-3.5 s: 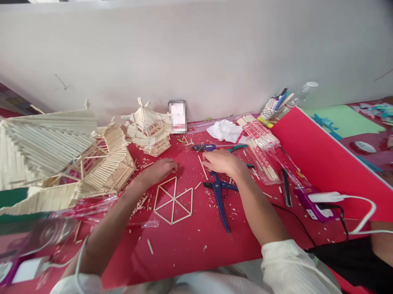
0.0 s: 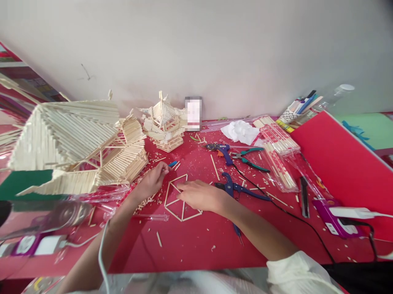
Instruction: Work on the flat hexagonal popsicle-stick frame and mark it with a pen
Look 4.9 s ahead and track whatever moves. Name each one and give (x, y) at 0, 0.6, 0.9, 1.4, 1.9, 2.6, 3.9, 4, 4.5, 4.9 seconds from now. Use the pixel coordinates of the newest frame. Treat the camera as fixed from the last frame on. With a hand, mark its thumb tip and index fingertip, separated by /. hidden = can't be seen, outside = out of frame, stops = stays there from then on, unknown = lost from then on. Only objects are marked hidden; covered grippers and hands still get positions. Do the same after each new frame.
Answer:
left hand: (167, 171)/(167, 173) (166, 179)/(171, 180) (164, 180)/(170, 182) (161, 167)/(161, 170) (169, 181)/(174, 179) (171, 179)/(171, 181) (146, 179)/(148, 176) (146, 180)/(146, 178) (149, 179)/(146, 178) (189, 183)/(188, 176)
right hand: (188, 197)/(184, 200) (188, 198)/(186, 201) (188, 197)/(186, 201) (189, 197)/(186, 201) (189, 197)/(187, 201) (190, 198)/(187, 201) (189, 196)/(187, 200) (188, 194)/(186, 198) (199, 175)/(197, 179) (205, 173)/(206, 176)

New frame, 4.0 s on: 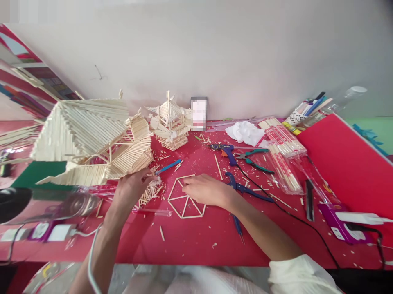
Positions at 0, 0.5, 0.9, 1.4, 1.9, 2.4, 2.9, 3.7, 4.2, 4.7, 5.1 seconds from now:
long thin wooden stick: (219, 167) hidden hidden hidden hidden hidden hidden (212, 163) (203, 161) (197, 167) (196, 173)
short wooden stick piece: hidden (210, 183) (210, 183) (210, 183) (210, 183) (209, 184) (203, 165) (199, 157) stops
left hand: (151, 177)/(151, 175) (154, 175)/(151, 175) (192, 182)/(191, 174) (192, 180)/(190, 175) (192, 180)/(190, 176) (189, 179)/(186, 179) (168, 168)/(170, 168) (178, 170)/(179, 169) (189, 191)/(188, 178) (191, 191)/(188, 177) (192, 189)/(186, 177)
right hand: (191, 191)/(189, 195) (202, 173)/(201, 177) (208, 172)/(209, 174) (208, 171)/(208, 174) (208, 171)/(208, 174) (215, 184)/(211, 183) (207, 164)/(206, 164) (216, 165)/(214, 165) (206, 165)/(202, 163) (197, 167)/(198, 169) (195, 174)/(195, 174)

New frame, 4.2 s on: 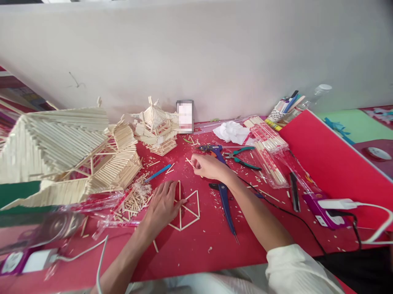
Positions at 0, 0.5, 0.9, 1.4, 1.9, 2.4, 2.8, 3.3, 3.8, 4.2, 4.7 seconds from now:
blue pen: (158, 173) (158, 173) (158, 173) (158, 173) (158, 173) (158, 173) (158, 173) (158, 173) (158, 173) (168, 165) (174, 157)
long thin wooden stick: (192, 164) (187, 171) (187, 177) (185, 181) (185, 182) (185, 182) (191, 183) (191, 184) (196, 185) (192, 183) (192, 183)
left hand: (181, 196)/(179, 183) (183, 196)/(179, 183) (184, 194)/(178, 183) (184, 193)/(177, 183) (183, 193)/(178, 182) (183, 194)/(178, 183) (183, 194)/(178, 182) (183, 194)/(177, 181) (190, 192)/(195, 182) (169, 167)/(170, 165) (173, 163)/(174, 161)
right hand: (196, 169)/(192, 167) (187, 171)/(189, 173) (186, 178)/(186, 178) (186, 181)/(184, 182) (185, 180)/(184, 182) (184, 180)/(183, 182) (192, 181)/(190, 183) (193, 181)/(191, 184) (215, 165)/(215, 168) (224, 163)/(224, 165) (195, 166)/(194, 161)

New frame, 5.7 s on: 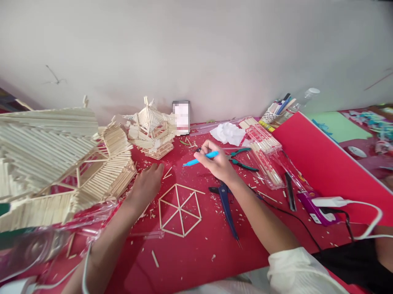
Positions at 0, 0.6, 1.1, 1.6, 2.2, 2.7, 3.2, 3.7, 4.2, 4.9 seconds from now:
blue pen: (201, 159) (217, 192) (210, 195) (209, 195) (209, 194) (213, 193) (208, 190) (201, 191) (197, 195) (157, 171)
translucent pen cap: hidden (150, 180) (150, 180) (150, 180) (150, 180) (150, 180) (162, 185) (176, 191) (184, 198) hidden
left hand: (154, 175)/(161, 172) (177, 187)/(179, 182) (188, 218)/(194, 198) (189, 215)/(193, 196) (188, 215)/(193, 196) (181, 204)/(190, 191) (145, 186)/(156, 176) (176, 192)/(175, 189) (182, 200)/(180, 199) (151, 182)/(150, 183)
right hand: (194, 154)/(205, 156) (209, 191)/(205, 187) (205, 193)/(204, 194) (204, 193)/(203, 194) (203, 193)/(202, 194) (206, 191)/(206, 192) (207, 191)/(206, 189) (203, 192)/(202, 191) (200, 196)/(200, 196) (218, 180)/(217, 175)

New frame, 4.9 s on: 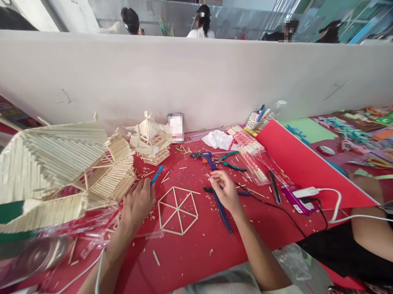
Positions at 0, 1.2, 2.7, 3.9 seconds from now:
blue pen: (157, 176) (149, 181) stops
flat hexagonal stick frame: (178, 209) (178, 207) (179, 192) (179, 193)
long thin wooden stick: (187, 190) (186, 188) (188, 176) (188, 175)
left hand: (151, 184)/(150, 186) (174, 216)/(182, 215) (185, 182)/(186, 172) (184, 181)/(186, 175)
right hand: (211, 178)/(210, 175) (195, 200)/(194, 205) (207, 163)/(210, 159) (213, 183)/(219, 178)

